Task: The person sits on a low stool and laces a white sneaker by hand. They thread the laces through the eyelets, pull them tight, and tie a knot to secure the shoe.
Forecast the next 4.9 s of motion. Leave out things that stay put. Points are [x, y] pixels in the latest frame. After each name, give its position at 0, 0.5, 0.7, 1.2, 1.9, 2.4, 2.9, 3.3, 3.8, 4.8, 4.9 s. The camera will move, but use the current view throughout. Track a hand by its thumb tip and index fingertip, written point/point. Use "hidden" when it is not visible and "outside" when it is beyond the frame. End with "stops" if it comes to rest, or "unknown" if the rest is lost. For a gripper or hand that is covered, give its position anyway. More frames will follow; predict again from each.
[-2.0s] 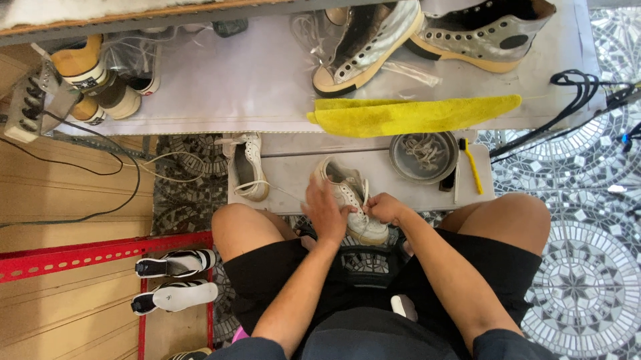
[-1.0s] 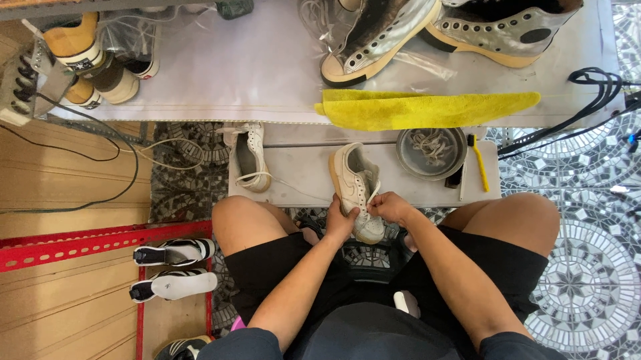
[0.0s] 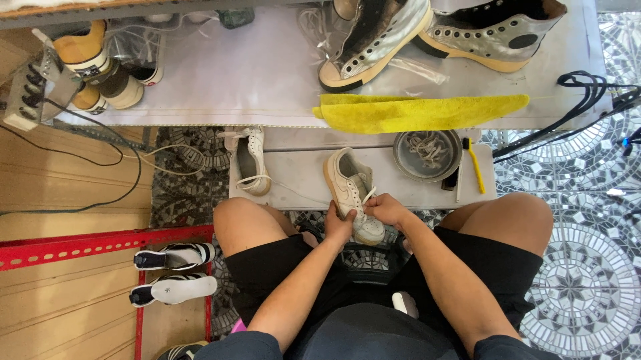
white shoelace: [369, 197] [364, 188] [366, 195] [365, 192] [372, 191] [367, 186] [371, 192] [372, 192] [365, 183] [363, 191] [361, 191]
left hand: [355, 205]/[332, 199] [360, 202]/[345, 201] [346, 204]/[312, 180] [344, 208]/[343, 196] [358, 208]/[349, 197] [359, 205]/[351, 197] [359, 206]/[348, 193] [359, 206]/[348, 192] [361, 208]/[346, 191] [344, 212]/[343, 191] [342, 213]/[341, 192]
right hand: [363, 210]/[361, 212] [360, 201]/[360, 202] [375, 203]/[374, 208] [360, 206]/[362, 215] [383, 205]/[385, 213] [370, 190]/[371, 200] [384, 211]/[388, 218] [381, 218]/[389, 222] [371, 192]/[372, 197] [375, 197]/[373, 187] [370, 196]/[371, 185]

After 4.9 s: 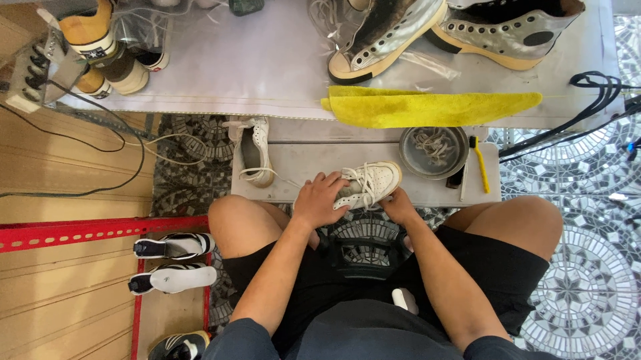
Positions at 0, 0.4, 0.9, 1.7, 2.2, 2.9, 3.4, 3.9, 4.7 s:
white shoelace: [366, 187] [373, 194] [382, 172] [359, 184] [362, 193] [359, 184] [362, 193] [357, 185] [358, 187]
left hand: [347, 208]/[346, 187] [349, 216]/[348, 195] [340, 212]/[340, 194] [354, 203]/[349, 197] [356, 198]/[348, 197] stops
right hand: [374, 193]/[376, 181] [382, 183]/[381, 183] [410, 151]/[407, 161] [358, 192]/[364, 196] [373, 207]/[376, 211] [359, 193]/[363, 196] [372, 214]/[376, 217] [358, 193]/[363, 198] [358, 193]/[364, 195]

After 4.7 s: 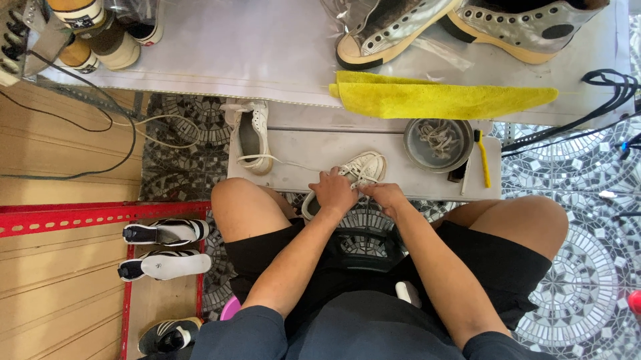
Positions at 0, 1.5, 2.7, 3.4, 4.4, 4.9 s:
white low-top sneaker: [353, 178] [353, 177] [353, 178] [350, 179] [345, 187] [345, 189]
left hand: [358, 188]/[347, 190] [357, 188]/[348, 189] [357, 189]/[347, 189] [363, 188]/[352, 191] [353, 172]/[351, 174] [354, 175]/[354, 173]
right hand: [359, 184]/[365, 185] [368, 203]/[370, 209] [369, 192]/[373, 190] [366, 176]/[367, 178] [360, 172]/[362, 172] [360, 172]/[363, 173]

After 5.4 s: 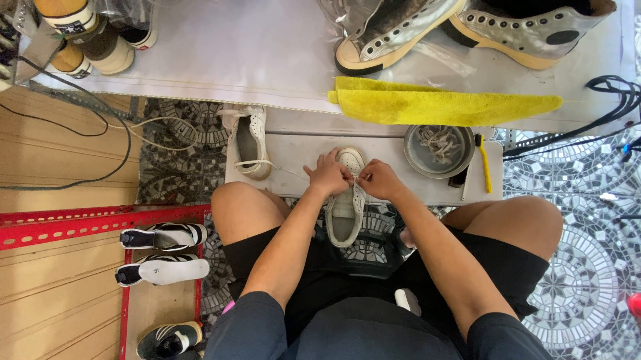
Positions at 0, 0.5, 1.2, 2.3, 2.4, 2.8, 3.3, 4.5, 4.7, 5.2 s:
white low-top sneaker: [346, 198] [344, 198] [346, 200] [361, 186] [361, 186] [361, 186] [361, 186] [361, 186] [364, 183] [371, 184]
white shoelace: [355, 180] [355, 180] [352, 180] [356, 171] [357, 170] [348, 159] [362, 178] [339, 192] stops
left hand: [350, 183]/[353, 179] [348, 182]/[351, 180] [356, 193]/[348, 159] [342, 171]/[339, 174] [341, 167]/[338, 171] [309, 143]/[313, 153] [256, 134]/[261, 156] [352, 189]/[336, 186] [356, 191]/[346, 199] [357, 198]/[348, 200]
right hand: [357, 180]/[360, 180] [358, 179]/[359, 183] [359, 178]/[360, 181] [371, 158]/[371, 165] [370, 159]/[371, 168] [382, 152]/[386, 163] [459, 143]/[456, 158] [379, 206]/[392, 196] [365, 198]/[381, 187] [388, 193]/[391, 188]

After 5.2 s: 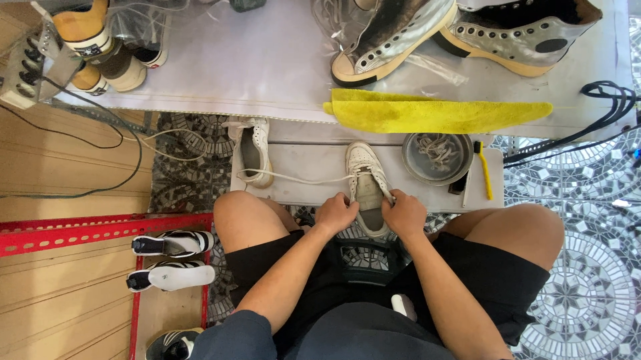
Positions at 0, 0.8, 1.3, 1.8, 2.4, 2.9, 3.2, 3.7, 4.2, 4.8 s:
white low-top sneaker: [369, 190] [366, 189] [366, 192] [365, 195] [353, 201] stops
white shoelace: [330, 181] [330, 181] [330, 181] [330, 181] [347, 191] [338, 190] [332, 189] [334, 184] [334, 184] [338, 194]
left hand: [356, 204]/[348, 207] [358, 198]/[352, 170] [371, 206]/[349, 176] [364, 191]/[348, 194] [331, 187]/[325, 186] [351, 177]/[351, 183] [352, 180]/[352, 184] [349, 176]/[352, 178] [351, 172]/[349, 174] [343, 176]/[342, 178]
right hand: [387, 199]/[391, 194] [379, 199]/[377, 168] [375, 198]/[376, 171] [369, 195]/[383, 188] [428, 225]/[438, 225] [371, 173]/[374, 169] [372, 175]/[380, 176] [374, 174]/[379, 174] [374, 173]/[376, 174] [399, 175]/[404, 182]

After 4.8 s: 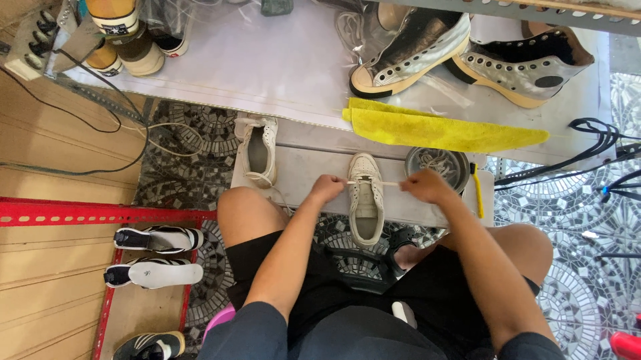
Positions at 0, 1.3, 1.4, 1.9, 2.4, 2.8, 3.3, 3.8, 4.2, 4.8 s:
white shoelace: [373, 183] [508, 246] [488, 239] [512, 280] [582, 348] hidden hidden [371, 205] [307, 198] [279, 226]
left hand: [345, 181]/[344, 184] [345, 189]/[345, 188] [357, 194]/[361, 191] [425, 222]/[429, 222] [495, 276]/[492, 275] [556, 268]/[561, 261] [471, 234]/[479, 239] [270, 195]/[278, 199] [189, 213]/[199, 214] [216, 272]/[222, 271]
right hand: [402, 185]/[405, 192] [638, 304]/[611, 254] outside/[618, 275] outside/[637, 266] outside/[639, 255] [500, 237]/[497, 195] [427, 188]/[434, 189] [432, 165]/[432, 178] [390, 161]/[398, 182] [367, 155]/[390, 168]

